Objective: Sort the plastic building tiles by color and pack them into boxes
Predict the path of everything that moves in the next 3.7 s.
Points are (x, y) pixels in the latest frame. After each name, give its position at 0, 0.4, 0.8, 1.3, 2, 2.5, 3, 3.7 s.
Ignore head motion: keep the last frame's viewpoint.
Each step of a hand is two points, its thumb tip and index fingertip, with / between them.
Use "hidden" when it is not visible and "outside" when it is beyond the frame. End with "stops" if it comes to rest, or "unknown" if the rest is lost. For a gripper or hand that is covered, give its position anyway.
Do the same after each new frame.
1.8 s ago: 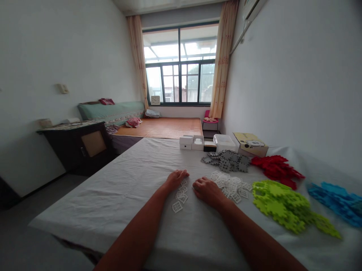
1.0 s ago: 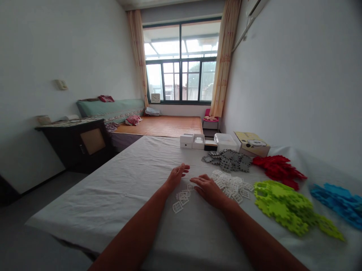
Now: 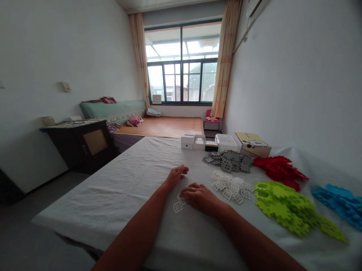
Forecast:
white square lattice tile: (185, 198) (185, 198) (185, 198) (185, 198) (207, 185) hidden hidden hidden
white square lattice tile: (184, 194) (195, 193) (195, 193) (218, 176) hidden hidden hidden hidden
right hand: (188, 201)/(181, 197) (214, 174)/(210, 172) (196, 194)/(192, 189) (219, 175)/(215, 173) (205, 182)/(201, 180) (188, 199)/(179, 196) (214, 178)/(211, 177) (196, 190)/(193, 191)

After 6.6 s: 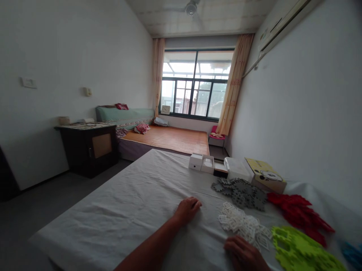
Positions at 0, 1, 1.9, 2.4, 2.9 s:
white cardboard box: (208, 166) (208, 166) (211, 166) (207, 240) (208, 240)
white plastic tray insert: (208, 162) (208, 162) (211, 164) (209, 237) (214, 239)
left hand: (199, 203)/(201, 208) (199, 202)/(202, 208) (196, 196)/(199, 202) (205, 205)/(208, 207) (224, 265)/(236, 247)
right hand: (233, 254)/(226, 253) (218, 195)/(213, 195) (218, 174)/(216, 173) (232, 266)/(227, 264) (238, 269)/(230, 254)

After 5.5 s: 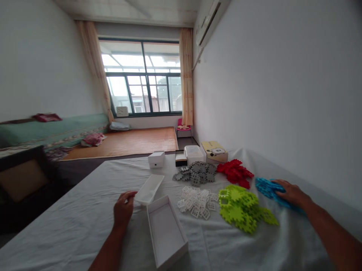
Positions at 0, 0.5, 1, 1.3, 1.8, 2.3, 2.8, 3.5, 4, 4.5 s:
bunch of blue tiles: (277, 191) (265, 181) (251, 169) (188, 191) (165, 226) stops
bunch of blue tiles: hidden hidden hidden hidden (265, 188) (265, 188) (265, 186) (263, 181) (272, 173) (197, 190)

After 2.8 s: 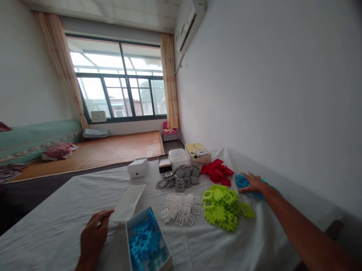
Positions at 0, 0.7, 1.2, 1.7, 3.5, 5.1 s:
bunch of blue tiles: (244, 182) (242, 177) (249, 169) (177, 199) (150, 243) (150, 243)
bunch of blue tiles: hidden hidden (258, 197) (258, 197) (259, 189) hidden
right hand: (242, 188)/(243, 173) (247, 180)/(239, 174) (253, 176)/(246, 168) (176, 210)/(177, 191) (254, 189)/(262, 181) unknown

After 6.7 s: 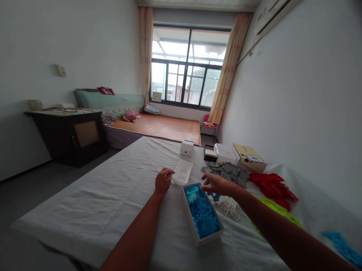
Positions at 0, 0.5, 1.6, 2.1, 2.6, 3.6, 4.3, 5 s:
white plastic tray insert: (182, 172) (182, 171) (183, 169) (183, 169) (183, 171) (183, 172) (183, 171) (184, 156)
bunch of blue tiles: (343, 247) (343, 247) (342, 242) hidden hidden (201, 214) stops
left hand: (170, 174)/(175, 174) (171, 174)/(175, 174) (172, 172)/(174, 171) (172, 172)/(173, 171) (172, 173)/(175, 173) (171, 175)/(176, 174) (172, 174)/(176, 173) (181, 174)/(183, 173)
right hand: (200, 189)/(202, 183) (199, 195)/(192, 188) (333, 233)/(337, 227) unknown

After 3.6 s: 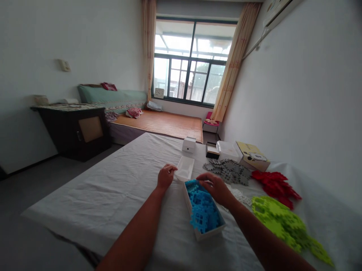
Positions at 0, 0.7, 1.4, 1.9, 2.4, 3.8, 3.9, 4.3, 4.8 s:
white plastic tray insert: (184, 168) (185, 168) (186, 153) (208, 167) (222, 178) (196, 197) (196, 196) (200, 198) (204, 197)
left hand: (173, 170)/(177, 170) (173, 170)/(178, 169) (183, 170)/(185, 169) (193, 187)/(198, 177) (190, 185)/(194, 182) (186, 174)/(188, 175) (186, 173)/(188, 175) (186, 173)/(187, 175) (193, 177)/(197, 177)
right hand: (200, 184)/(198, 182) (208, 197)/(201, 192) (210, 179)/(208, 170) (214, 172)/(220, 161) (231, 183)/(231, 172) (198, 203)/(197, 189) (199, 207)/(200, 187) (202, 232)/(221, 201) (215, 217)/(217, 196)

